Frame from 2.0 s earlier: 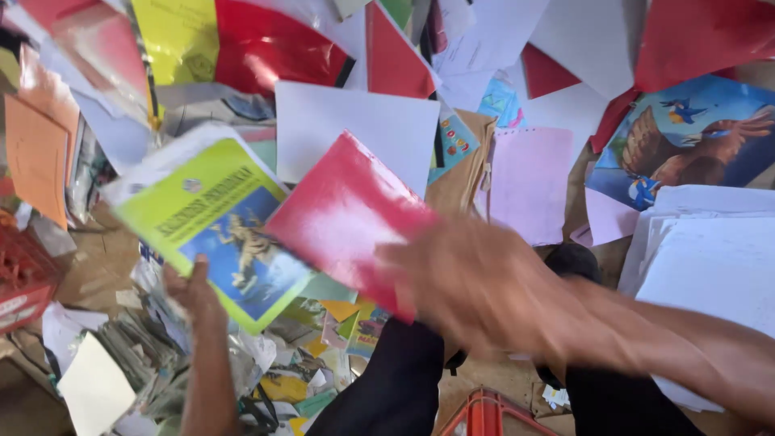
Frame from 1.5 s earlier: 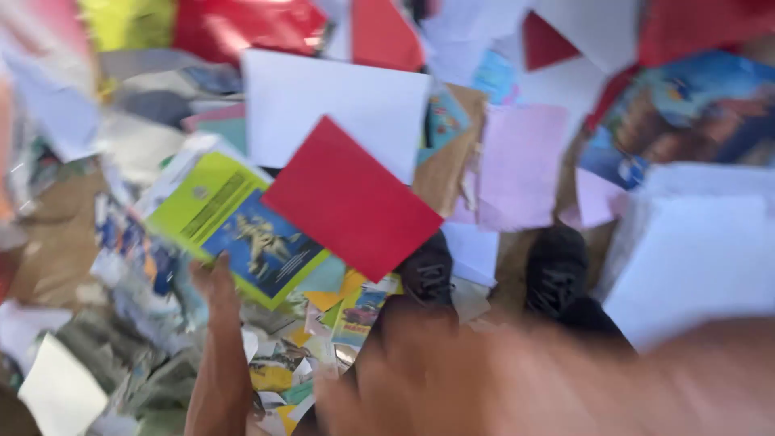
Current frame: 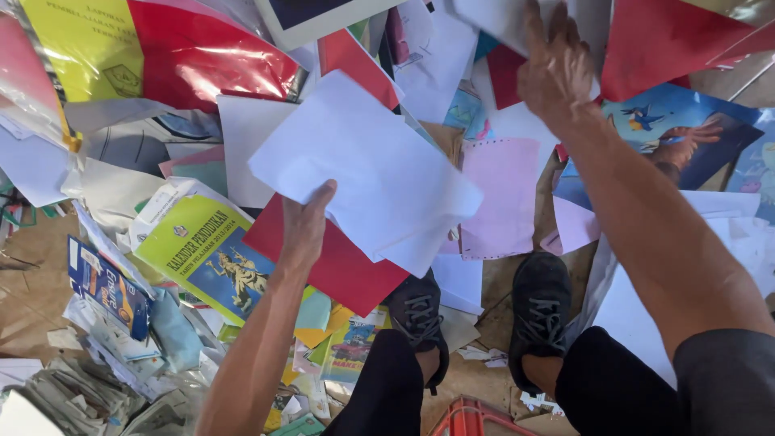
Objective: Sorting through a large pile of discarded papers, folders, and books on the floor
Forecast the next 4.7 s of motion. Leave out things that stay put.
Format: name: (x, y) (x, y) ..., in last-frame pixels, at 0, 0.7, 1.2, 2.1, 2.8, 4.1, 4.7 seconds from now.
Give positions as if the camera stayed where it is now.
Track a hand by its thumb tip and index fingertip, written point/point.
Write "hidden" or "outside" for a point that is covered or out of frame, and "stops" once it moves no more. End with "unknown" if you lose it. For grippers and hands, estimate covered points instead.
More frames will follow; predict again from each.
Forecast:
bunch of creased white sheets: (361, 170) (458, 252) (490, 292) (693, 410) (724, 413) hidden hidden
white papers with purple stamp: (527, 22) (475, 174) (559, 215) (718, 348) outside stops
white sheets with line drawing: hidden hidden hidden hidden hidden (615, 143) (636, 196)
left hand: (333, 190)/(312, 162) (408, 189)/(417, 182) (467, 240)/(462, 215) (611, 260)/(614, 234) (497, 73)/(451, 24) (549, 204)/(575, 189) (545, 179)/(496, 131)
right hand: (541, 55)/(531, 4) (555, 172)/(565, 125) (522, 225)/(553, 177) (728, 370)/(739, 364) (621, 243)/(640, 203) (665, 137)/(647, 129) (633, 211)/(650, 194)

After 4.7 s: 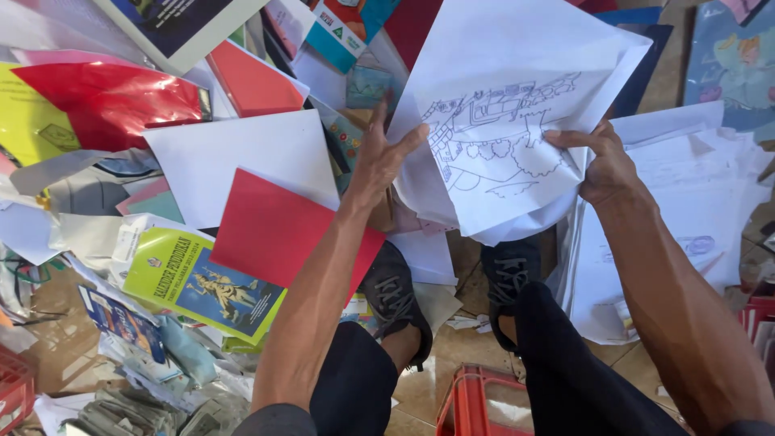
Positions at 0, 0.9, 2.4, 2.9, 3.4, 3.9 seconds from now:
white sheets with line drawing: (509, 127) (495, 164) (649, 236) stops
blank white sheets: hidden hidden (439, 81) (445, 74) (443, 100) (445, 99)
pink perforated sheet: (456, 198) (456, 198) (456, 198) (456, 198) (421, 181) (447, 181)
left hand: (436, 131)/(391, 93) (457, 193)/(446, 177) (359, 102)/(328, 77) (376, 133)/(363, 129) (388, 149)/(369, 119) (416, 111)/(405, 97)
right hand: (546, 142)/(567, 119) (530, 162)/(566, 123) (497, 157)/(501, 120) (465, 102)/(475, 87) (447, 91)/(450, 87) (458, 97)/(449, 76)

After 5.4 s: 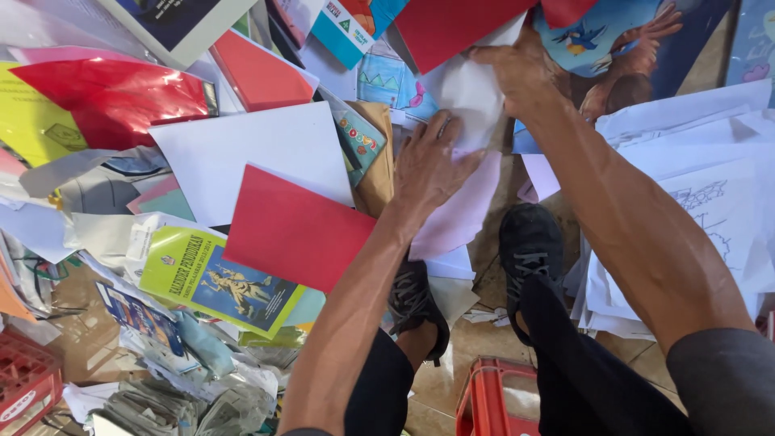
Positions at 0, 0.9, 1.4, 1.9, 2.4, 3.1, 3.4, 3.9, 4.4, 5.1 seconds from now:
blank white sheets: (470, 97) (556, 266) (551, 323) (474, 201) (475, 179) (683, 273) (692, 264) stops
bunch of white printed documents: hidden (551, 111) (515, 125) (416, 58) (361, 153) (392, 159) (405, 157) (420, 177) (431, 182) (433, 165)
left hand: (476, 151)/(453, 119) (461, 206)/(458, 167) (449, 274)/(438, 233) (387, 215)/(382, 202) (346, 185)/(346, 182) (355, 198)/(354, 171) (362, 207)/(364, 186) (380, 214)/(382, 188) (383, 217)/(382, 207) (381, 223)/(384, 209)
right hand: (476, 53)/(491, 30) (584, 284)/(601, 275) (573, 329)/(587, 328) (505, 213)/(522, 196) (527, 173)/(532, 163) (752, 259)/outside (482, 184)/(481, 122) (417, 130)/(425, 124) (471, 74)/(467, 84) (474, 173)/(485, 119)

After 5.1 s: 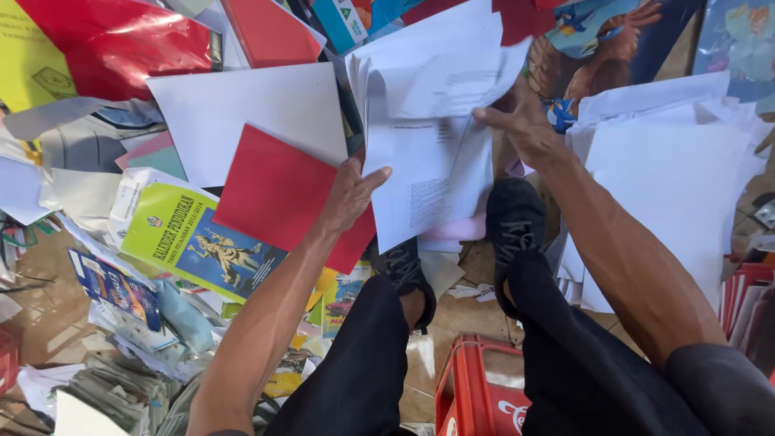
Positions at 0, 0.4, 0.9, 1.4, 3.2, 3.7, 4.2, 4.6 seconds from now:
bunch of white printed documents: (430, 127) (422, 137) (419, 142) (400, 135) (570, 345) (570, 345) (570, 345) (717, 400)
left hand: (385, 175)/(386, 164) (387, 181)/(385, 157) (392, 166)/(392, 162) (394, 168)/(389, 154) outside outside (500, 392)/(515, 321) (293, 284)/(285, 259)
right hand: (476, 125)/(484, 76) (471, 96)/(473, 82) (473, 98)/(484, 106) (490, 122)/(492, 89) unknown

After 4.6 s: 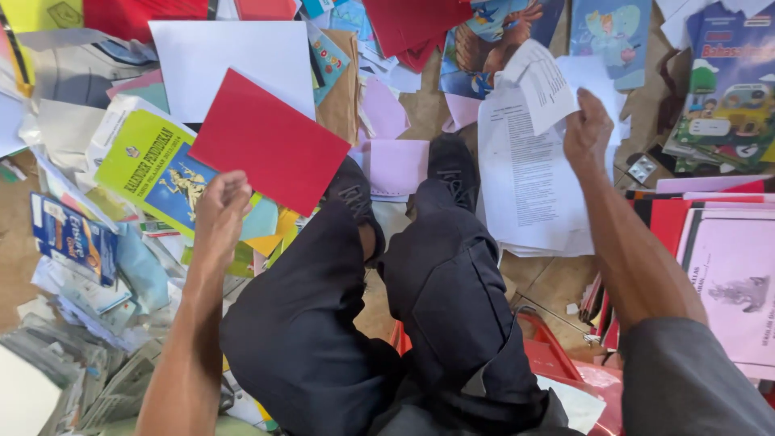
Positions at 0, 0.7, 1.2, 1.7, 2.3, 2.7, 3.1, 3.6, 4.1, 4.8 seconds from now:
plain red cover sheet: (269, 142) (260, 153) (248, 169) (219, 184) (172, 225) (196, 219) stops
bunch of white printed documents: (539, 157) (524, 146) (501, 144) (505, 148) (511, 149) (517, 138) (523, 146) (533, 155) stops
left hand: (252, 189)/(245, 176) (265, 199)/(256, 191) (254, 219)/(240, 226) (215, 231)/(219, 233) (233, 204)/(221, 195) (261, 211)/(253, 205) (261, 214)/(254, 205) (236, 76)/(227, 57) outside outside
right hand: (576, 103)/(573, 102) (584, 162)/(587, 161) (555, 148)/(562, 143) (564, 148)/(567, 144) (557, 148)/(553, 144) (541, 141)/(562, 133) (511, 139)/(531, 120) (492, 134)/(527, 112) stops

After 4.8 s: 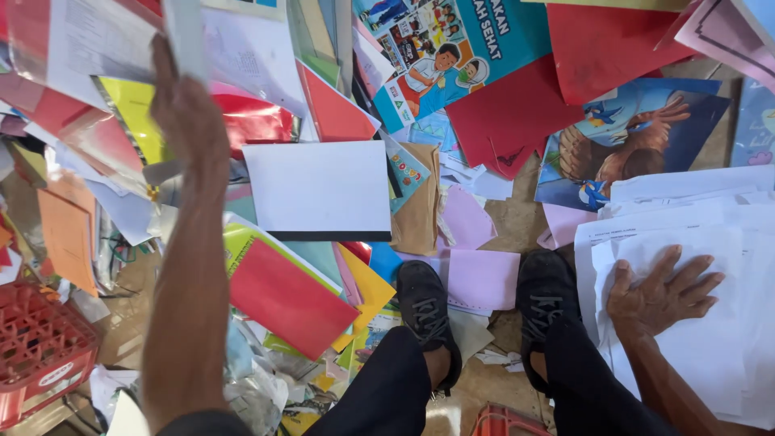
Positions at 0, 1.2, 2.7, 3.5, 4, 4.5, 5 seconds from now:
white book with dark blue statue picture: (184, 48) (278, 209) stops
brown envelope with white checklist label: hidden hidden (353, 289) (372, 338) (309, 343) (255, 274) (126, 335)
left hand: (187, 73)/(190, 71) (429, 24)/outside (339, 342)/(312, 328) (324, 386)/(330, 362) (269, 321)/(263, 289) (220, 307)/(239, 240) (175, 329)/(203, 274)
right hand: (624, 259)/(677, 246) (625, 276)/(682, 261) (573, 250)/(573, 209) (442, 380)/(471, 325) outside/(465, 380) (596, 430)/(650, 371) outside

